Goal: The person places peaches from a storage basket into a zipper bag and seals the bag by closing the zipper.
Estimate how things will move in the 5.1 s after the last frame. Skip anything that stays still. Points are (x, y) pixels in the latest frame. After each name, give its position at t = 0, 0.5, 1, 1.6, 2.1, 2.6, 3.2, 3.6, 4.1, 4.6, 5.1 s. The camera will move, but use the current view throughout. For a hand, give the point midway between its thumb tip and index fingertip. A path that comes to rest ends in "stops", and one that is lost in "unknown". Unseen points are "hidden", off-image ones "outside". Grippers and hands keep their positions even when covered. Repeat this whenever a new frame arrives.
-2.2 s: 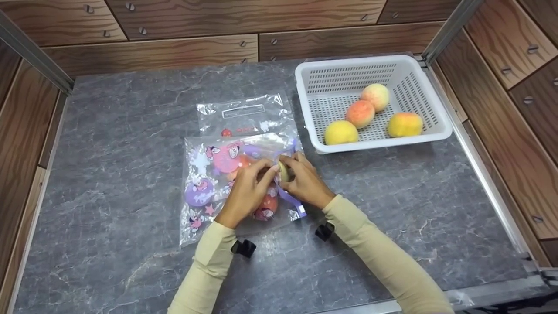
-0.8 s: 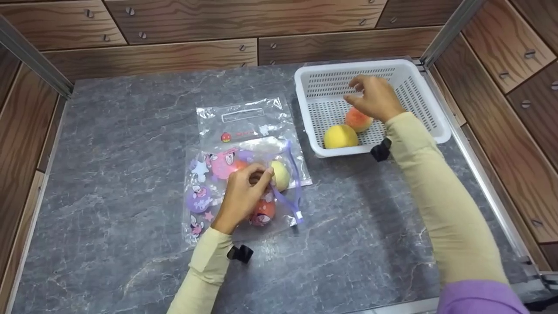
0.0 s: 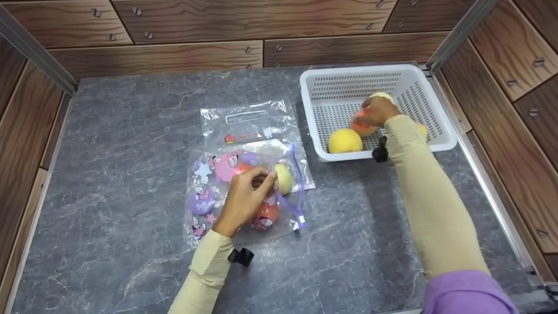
red-orange peach: (363, 123) (363, 123) (369, 111) (347, 119) (325, 149) (302, 175) (295, 191) (293, 197) (290, 199) (286, 204) (281, 212)
right hand: (365, 120) (365, 126) (372, 113) (355, 119) (336, 148) (313, 173) (307, 190) (302, 196) (299, 196) (298, 198) (294, 201)

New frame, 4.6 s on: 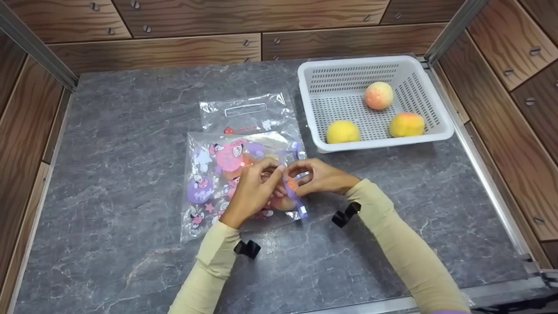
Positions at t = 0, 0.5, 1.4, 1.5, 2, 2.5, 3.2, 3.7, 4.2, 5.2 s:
red-orange peach: (284, 194) (280, 201) (270, 204) stops
yellow peach: (343, 133) (343, 133) (343, 133) (343, 133) (343, 133) (343, 133) (341, 131) (343, 126) (332, 111) (298, 163)
right hand: (297, 188) (293, 191) (287, 196) (287, 193) (318, 162) (341, 105) (337, 132) (339, 129) (332, 113) (307, 163)

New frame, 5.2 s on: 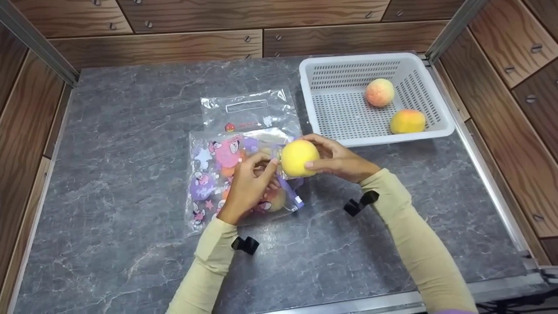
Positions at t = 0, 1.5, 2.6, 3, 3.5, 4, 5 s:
yellow peach: (299, 158) (294, 171) (292, 173) (290, 174) stops
right hand: (308, 159) (300, 171) (297, 176) (297, 176) (295, 177) (295, 176) (300, 201)

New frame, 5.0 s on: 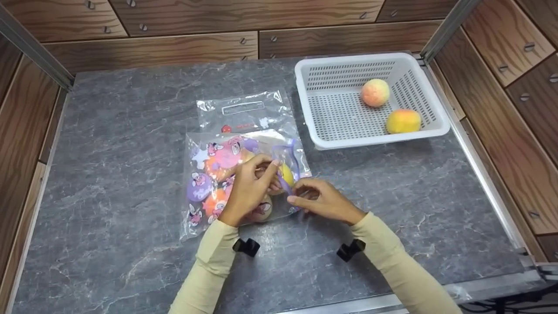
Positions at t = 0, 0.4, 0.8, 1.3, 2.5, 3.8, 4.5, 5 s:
cartoon-printed zipper bag with purple zip: (242, 181) (242, 182) (242, 180) (241, 174) (235, 176) (230, 176) (261, 150) (264, 148)
yellow peach: (282, 175) (282, 175) (274, 166) (261, 158) (232, 159) (218, 159) (245, 155) (257, 145)
left hand: (288, 169) (285, 167) (271, 159) (255, 151) (257, 121) (230, 110) (205, 107) (199, 125)
right hand: (298, 202) (296, 202) (290, 193) (284, 182) (272, 185) (271, 176) (323, 132) (336, 110)

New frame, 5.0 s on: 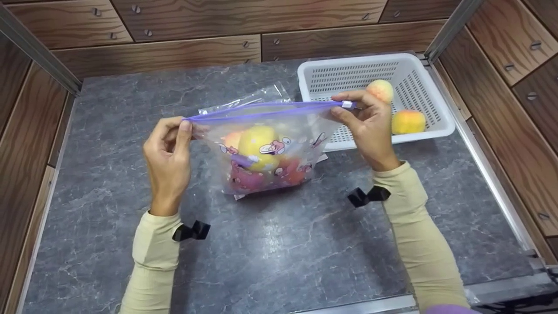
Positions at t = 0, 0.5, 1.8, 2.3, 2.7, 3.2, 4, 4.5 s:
yellow peach: (259, 147) (257, 151) hidden (236, 156) (247, 163) (260, 170) (256, 158) (255, 157)
left hand: (202, 129) (200, 140) (330, 119) (333, 124) (327, 124) (305, 125) (266, 129) (245, 129)

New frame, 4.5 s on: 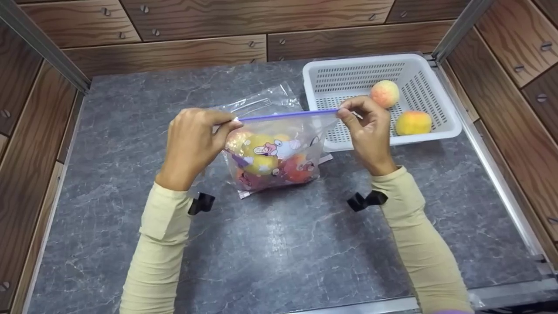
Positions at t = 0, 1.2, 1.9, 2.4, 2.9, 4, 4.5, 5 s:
cartoon-printed zipper bag with purple zip: (271, 152) (271, 152) (270, 154) (268, 155) (259, 152) (195, 127) (193, 136) (192, 145)
pale yellow-green peach: hidden hidden hidden hidden hidden (209, 108) (205, 116) (203, 126)
yellow peach: (259, 155) (261, 153) (261, 154) (261, 156) (252, 158) (192, 135) (190, 142) (192, 153)
left hand: (249, 127) (214, 128) (219, 122) (216, 129) unknown
right hand: (346, 116) (346, 115) (293, 107) (277, 128) (266, 123) (211, 157) (209, 167) (211, 178)

